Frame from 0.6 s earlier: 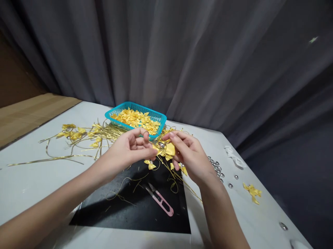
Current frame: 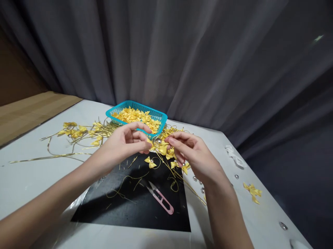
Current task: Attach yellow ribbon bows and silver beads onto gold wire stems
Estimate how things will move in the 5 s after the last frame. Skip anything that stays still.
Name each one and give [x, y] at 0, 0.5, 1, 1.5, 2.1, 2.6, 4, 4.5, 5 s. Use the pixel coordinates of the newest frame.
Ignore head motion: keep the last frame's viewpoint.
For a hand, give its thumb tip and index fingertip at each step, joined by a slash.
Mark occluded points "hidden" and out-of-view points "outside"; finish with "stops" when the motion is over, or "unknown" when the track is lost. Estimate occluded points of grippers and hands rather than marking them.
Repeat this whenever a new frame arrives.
yellow ribbon bow with bead and gold loop: [160, 147] [155, 161] [154, 158] [157, 149] [157, 150] [158, 153] [157, 148] [154, 150] [153, 156]
left hand: [153, 145]/[151, 134] [153, 149]/[152, 134] [161, 150]/[157, 135] [160, 154]/[158, 148] [159, 153]/[157, 151] [160, 154]/[166, 154] [159, 147]/[159, 154] [159, 148]/[156, 154] [156, 150]/[148, 156]
right hand: [167, 140]/[166, 140] [155, 154]/[153, 142] [159, 145]/[162, 146] [164, 152]/[166, 154] [160, 146]/[165, 150] [162, 147]/[168, 146] [162, 147]/[167, 147] [165, 151]/[157, 151] [176, 179]/[175, 181]

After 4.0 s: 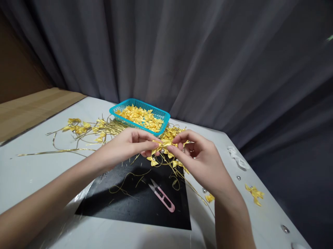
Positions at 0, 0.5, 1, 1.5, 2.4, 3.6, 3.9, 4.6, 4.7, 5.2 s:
yellow ribbon bow with bead and gold loop: [162, 146] [159, 148] [157, 154] [158, 157] [165, 169] [166, 167] [165, 170] [166, 166] [166, 166] [167, 170]
left hand: [163, 145]/[163, 152] [163, 146]/[161, 153] [161, 149]/[153, 154] [162, 155]/[150, 157] [163, 175]/[152, 171] [159, 178]/[154, 171] [158, 187]/[154, 175] [158, 179]/[156, 171] [157, 179]/[155, 171] [164, 178]/[153, 172]
right hand: [167, 146]/[172, 145] [170, 150]/[161, 149] [179, 178]/[177, 180] [166, 198]/[164, 195] [187, 208]/[176, 224] [182, 186]/[178, 217] [185, 191]/[178, 218] [180, 193]/[174, 221] [179, 192]/[175, 219] [183, 200]/[175, 228]

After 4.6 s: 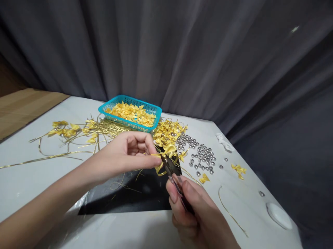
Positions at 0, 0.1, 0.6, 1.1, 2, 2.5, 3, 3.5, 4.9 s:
pink thread snips: [176, 182] [176, 182] [178, 186] [183, 179] [180, 178] [179, 178] [177, 177] [176, 173] [177, 181]
yellow ribbon bow with bead and gold loop: [163, 155] [163, 155] [164, 158] [164, 159] [162, 160] [160, 160] [159, 159] [158, 159] [167, 155]
left hand: [157, 168]/[154, 160] [156, 167]/[154, 160] [163, 164]/[152, 161] [163, 167]/[152, 164] [159, 170]/[151, 165] [158, 169]/[152, 165] [159, 167]/[152, 163] [158, 167]/[152, 163] [163, 163]/[154, 159]
right hand: [178, 175]/[174, 199] [177, 174]/[175, 198] [181, 180]/[176, 205] [184, 186]/[180, 172] [182, 184]/[177, 172] [183, 184]/[174, 173] [179, 182]/[174, 171] [181, 178]/[175, 171] [184, 181]/[180, 205]

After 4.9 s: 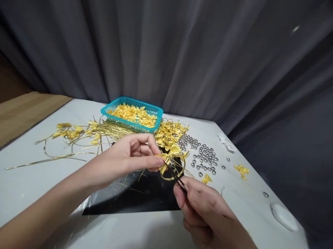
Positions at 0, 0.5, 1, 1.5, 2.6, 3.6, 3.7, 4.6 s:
pink thread snips: [180, 182] [182, 180] [181, 180] [179, 177] [185, 176] [179, 175] [179, 174] [178, 172]
yellow ribbon bow with bead and gold loop: [169, 156] [168, 155] [168, 155] [166, 156] [165, 150] stops
left hand: [165, 163]/[156, 160] [162, 167]/[157, 161] [164, 166]/[156, 160] [165, 165]/[157, 161] [160, 149]/[157, 152] [163, 154]/[159, 151] [163, 153]/[159, 150] [163, 156]/[163, 148]
right hand: [186, 181]/[182, 205] [182, 175]/[182, 196] [181, 174]/[183, 195] [181, 170]/[181, 192] [171, 176]/[178, 198] [179, 167]/[182, 196] [180, 167]/[183, 197] [179, 165]/[181, 191]

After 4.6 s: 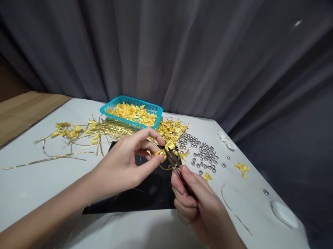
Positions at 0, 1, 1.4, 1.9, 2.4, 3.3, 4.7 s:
pink thread snips: [178, 171] [177, 154] [185, 158] [176, 157] [177, 160] [188, 154] [193, 150]
yellow ribbon bow with bead and gold loop: [166, 149] [161, 156] [165, 151] hidden hidden hidden hidden
yellow ribbon bow with bead and gold loop: hidden hidden hidden hidden hidden [177, 125] [187, 157]
left hand: [163, 155]/[163, 147] [162, 160]/[162, 155] [165, 149]/[163, 146] [160, 129]/[160, 127] [154, 136]/[151, 141] [177, 124]/[174, 129] [171, 168]/[172, 168]
right hand: [179, 164]/[181, 191] [167, 152]/[166, 154] [179, 151]/[178, 159] [170, 156]/[174, 164] [173, 156]/[174, 164] [185, 151]/[179, 158] [187, 146]/[180, 149]

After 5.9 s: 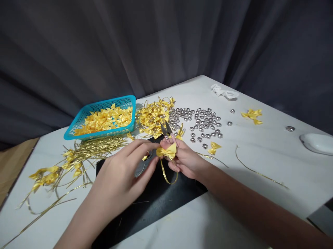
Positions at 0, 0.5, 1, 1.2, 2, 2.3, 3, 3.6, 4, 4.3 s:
pink thread snips: [171, 138] [168, 140] [167, 140] [166, 140] [169, 139] [168, 141] [158, 176] [160, 197] [160, 199] [160, 200]
yellow ribbon bow with bead and gold loop: [166, 151] [164, 151] [158, 149] [157, 148] [154, 148] [153, 153] [149, 197] [144, 201] stops
left hand: [154, 161]/[161, 150] [157, 157]/[159, 156] [152, 152]/[150, 156] [149, 151]/[150, 152] [156, 150]/[154, 149] [149, 151]/[150, 157] [147, 197]/[148, 203] [139, 197]/[144, 208] stops
right hand: [159, 141]/[163, 147] [155, 146]/[161, 149] [164, 133]/[160, 145] [155, 147]/[158, 149] [156, 146]/[157, 148] [155, 148]/[160, 156] [155, 179]/[158, 181] [159, 204]/[165, 203] [158, 205]/[167, 204] [157, 206]/[167, 205]

